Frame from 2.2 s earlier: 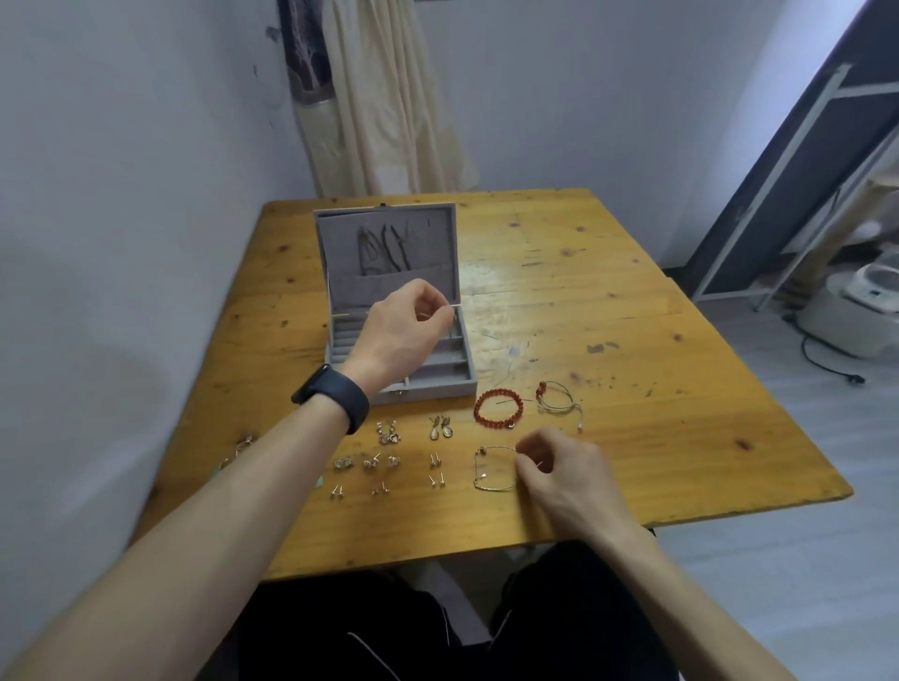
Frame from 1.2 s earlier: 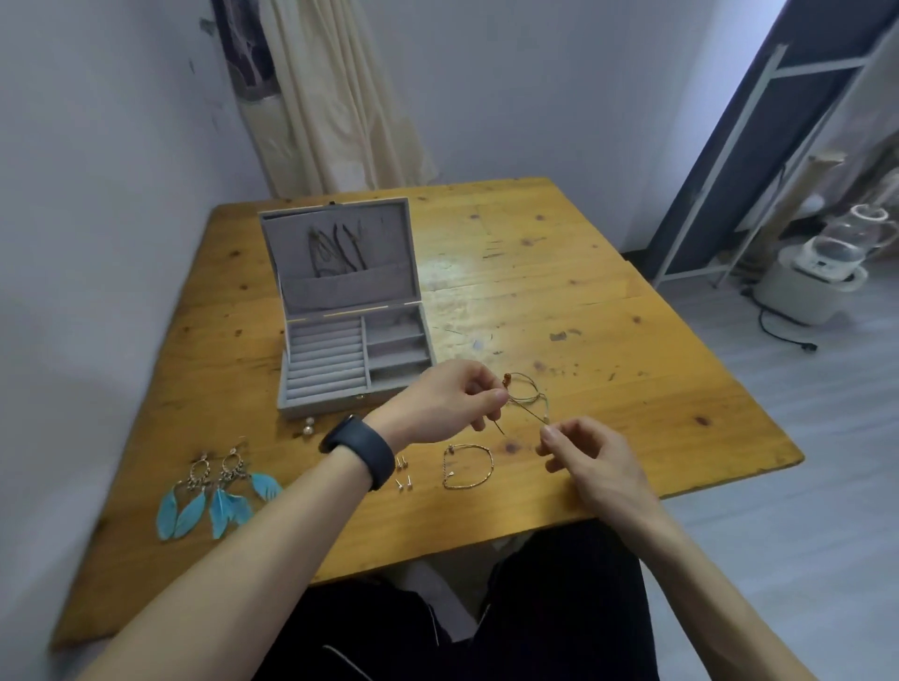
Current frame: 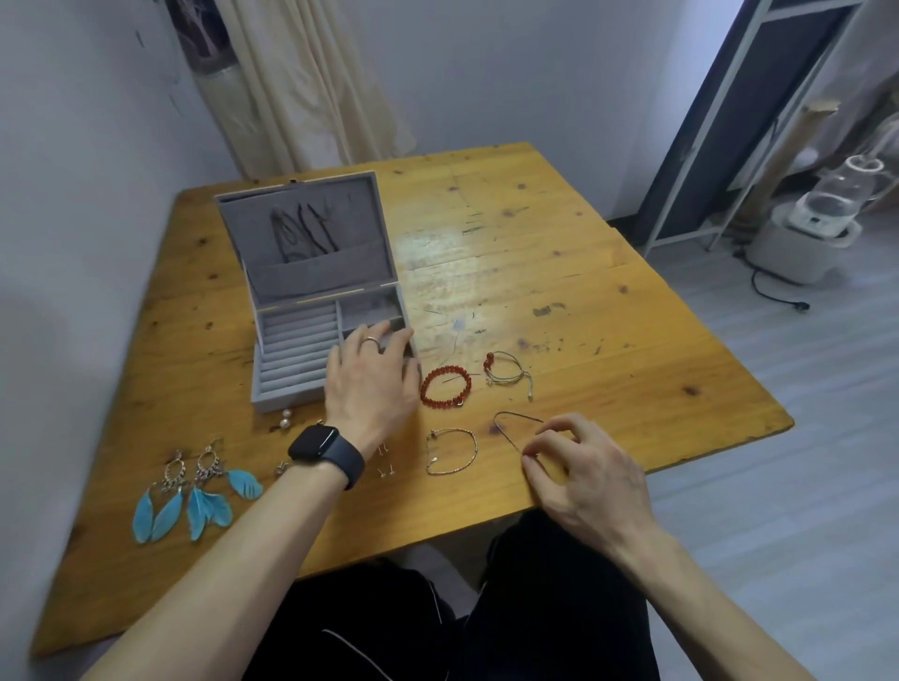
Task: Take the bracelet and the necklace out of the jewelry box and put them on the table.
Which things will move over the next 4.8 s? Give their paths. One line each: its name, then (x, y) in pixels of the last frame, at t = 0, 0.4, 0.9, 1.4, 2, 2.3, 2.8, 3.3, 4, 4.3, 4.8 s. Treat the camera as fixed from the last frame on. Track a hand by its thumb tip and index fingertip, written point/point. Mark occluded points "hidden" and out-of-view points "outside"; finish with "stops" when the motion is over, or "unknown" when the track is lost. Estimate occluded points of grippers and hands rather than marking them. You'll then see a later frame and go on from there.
cord necklace with white disc pendant: (287, 234) (287, 234) (287, 234) (278, 217) (268, 193) (249, 168) (186, 57) (272, 131) (550, 324) (543, 345) (531, 362)
left hand: (413, 357)/(406, 328) (398, 368)/(400, 337) (276, 299)/(266, 263) (235, 219)/(213, 175) (230, 195)/(206, 148) (221, 74)/(222, 43) outside outside (501, 228)/(498, 240) (529, 259)/(519, 262) (522, 273)/(512, 258)
right hand: (523, 462)/(529, 458) (497, 425)/(499, 411) (321, 293)/(327, 272) (251, 217)/(287, 221) (245, 153)/(254, 160) (204, 65)/(207, 66) (156, 68)/(178, 47) (357, 220)/(353, 258) (623, 395)/(619, 401) (584, 406)/(582, 404) (593, 424)/(595, 401)

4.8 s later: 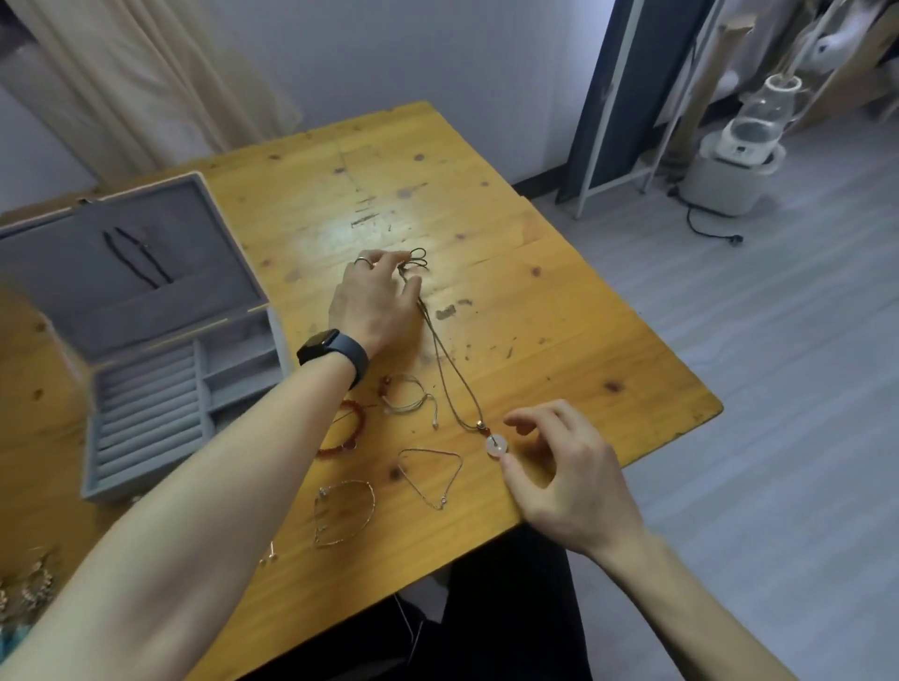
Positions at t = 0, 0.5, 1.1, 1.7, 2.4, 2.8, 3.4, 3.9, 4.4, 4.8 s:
brown braided cord necklace: (136, 257) (136, 257) (136, 257) (136, 257) (153, 256) (101, 249) (189, 159) (441, 287) (505, 328) (494, 340)
left hand: (416, 272)/(405, 252) (424, 300)/(408, 269) (346, 306)/(338, 258) (70, 326)/(17, 267) (18, 260)/(4, 240) (5, 251)/outside (66, 153)/(91, 174) (326, 207)/(329, 222) (427, 244)/(431, 252) (461, 249)/(463, 249)
right hand: (503, 454)/(505, 424) (492, 451)/(502, 443) (447, 435)/(446, 401) (142, 297)/(157, 271) (112, 225)/(147, 230) (29, 180)/(49, 186) outside (543, 303)/(530, 297) (599, 389)/(587, 387) (555, 395)/(553, 402)

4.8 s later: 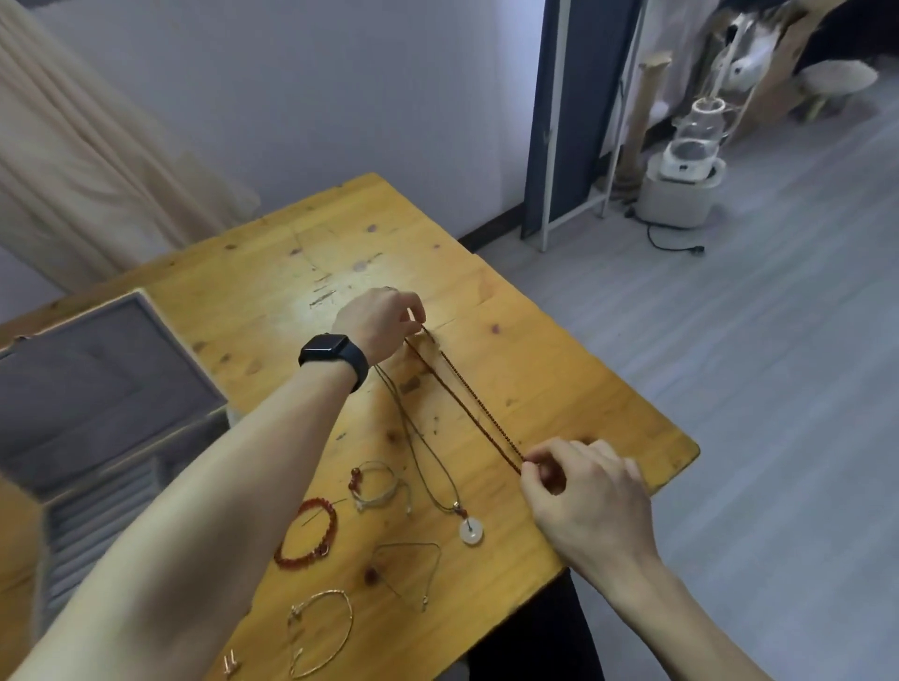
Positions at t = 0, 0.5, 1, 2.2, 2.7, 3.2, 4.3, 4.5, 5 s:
brown braided cord necklace: (466, 400) (469, 401) (462, 398) (462, 382) stops
left hand: (418, 319)/(420, 317) (430, 314)/(434, 312) (412, 323)/(424, 324) (148, 465)/(153, 435) outside outside outside outside outside
right hand: (527, 463)/(527, 470) (525, 469)/(527, 469) (511, 494)/(517, 487) (254, 463)/(240, 435) (63, 397)/(82, 377) (90, 357)/(120, 362) (5, 360)/(42, 349) (81, 333)/(94, 321) outside

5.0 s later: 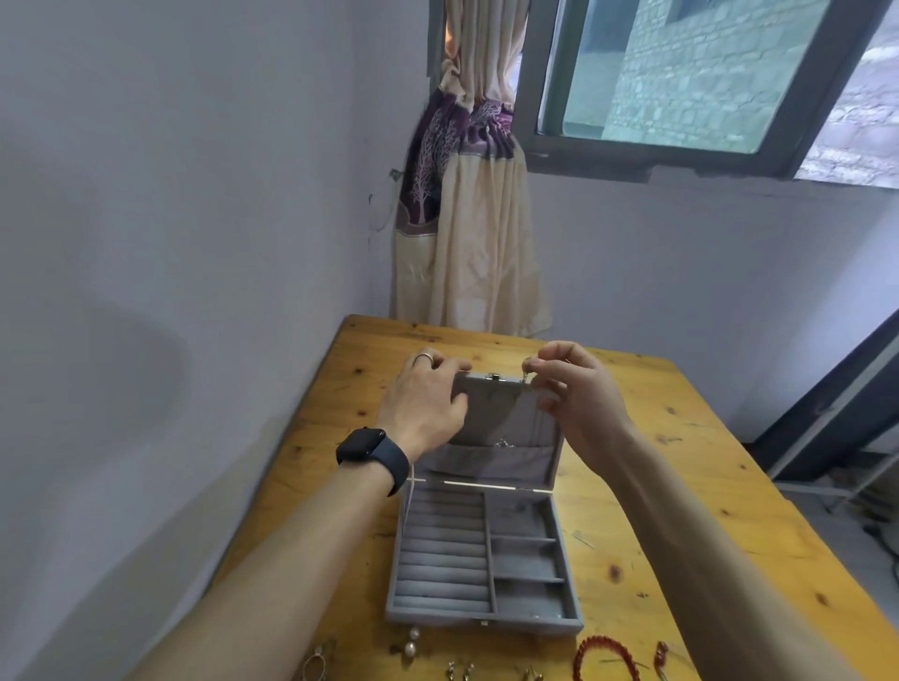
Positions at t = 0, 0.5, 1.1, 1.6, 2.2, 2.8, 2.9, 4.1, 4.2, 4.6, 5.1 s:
thin silver chain with winged pendant: (517, 418) (555, 392) (639, 483) (741, 614) outside outside outside outside stops
left hand: (464, 389)/(468, 360) (566, 362)/(560, 372) (635, 356)/(626, 382) (713, 504)/(697, 521) outside (891, 603)/outside (869, 593)/(868, 610) (821, 633)/(821, 621) (810, 630)/(820, 618) (803, 628)/(815, 618) (813, 634)/(818, 625)
right hand: (528, 367)/(540, 357) (563, 350)/(579, 346) (630, 525)/(614, 554) outside/(749, 670) outside outside outside outside outside outside outside

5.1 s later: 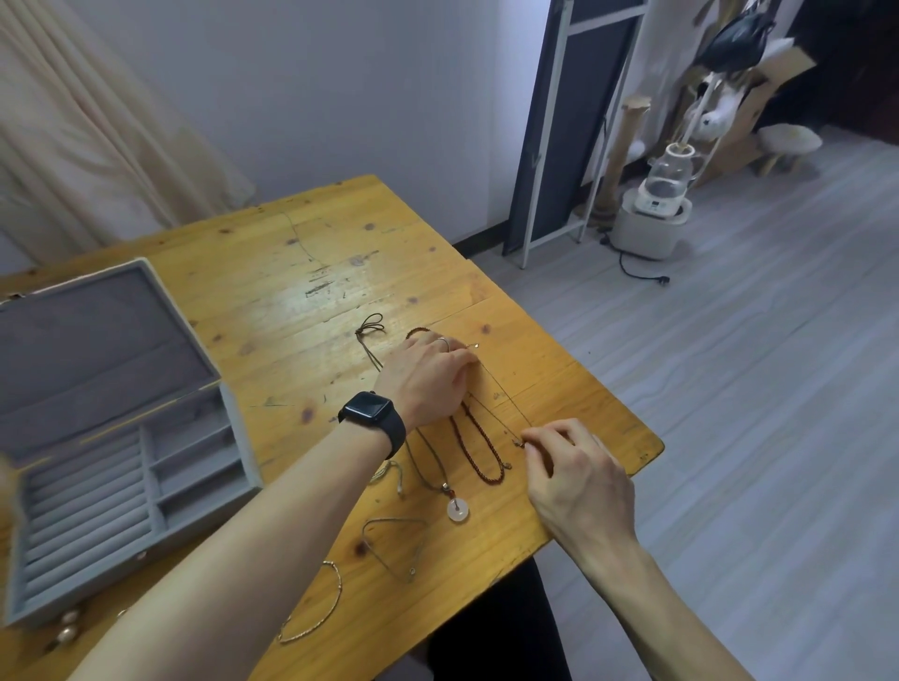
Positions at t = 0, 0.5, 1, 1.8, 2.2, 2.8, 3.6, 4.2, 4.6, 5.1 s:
thin silver chain with round pendant: hidden hidden hidden hidden hidden (9, 302) (150, 371) (497, 379) (521, 351) (528, 374)
left hand: (465, 364)/(476, 353) (381, 353)/(397, 329) (30, 451)/(35, 402) outside outside outside (20, 216)/(42, 248) (442, 270)/(445, 289) (480, 283)/(472, 274) (480, 305)/(501, 305)
right hand: (531, 447)/(525, 438) (528, 396)/(509, 380) (181, 422)/(168, 395) (126, 307)/(144, 303) (114, 293)/(134, 299) outside (190, 446)/(189, 463) (538, 439)/(533, 442) (572, 417)/(566, 423) (565, 417)/(574, 422)

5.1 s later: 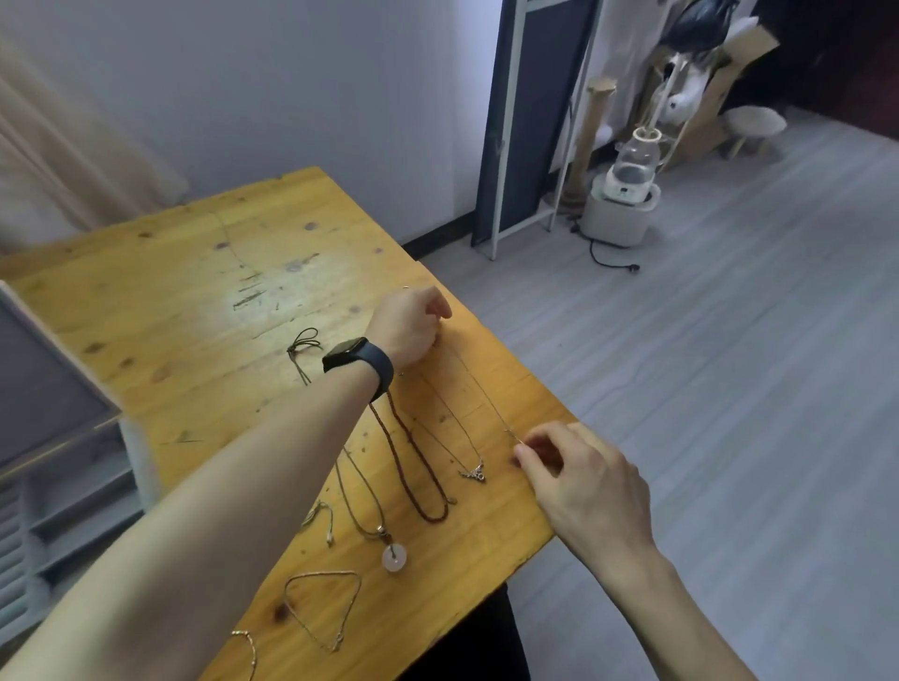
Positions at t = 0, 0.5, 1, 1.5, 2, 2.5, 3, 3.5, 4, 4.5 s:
brown braided cord necklace: (405, 449) (405, 449) (405, 449) (405, 449) (405, 449) (388, 429) (314, 380) (4, 382) outside outside
left hand: (426, 314)/(449, 312) (438, 314)/(434, 298) (450, 346)/(452, 326) (432, 340)/(441, 314) (325, 400)/(331, 370) (348, 383)/(362, 377) (234, 339)/(251, 341) outside outside outside
right hand: (515, 443)/(526, 446) (514, 462)/(529, 450) (529, 465)/(528, 453) (528, 470)/(535, 448) (440, 537)/(444, 506) (432, 513)/(437, 509) (405, 316)/(397, 328) (118, 278)/(112, 282) outside outside

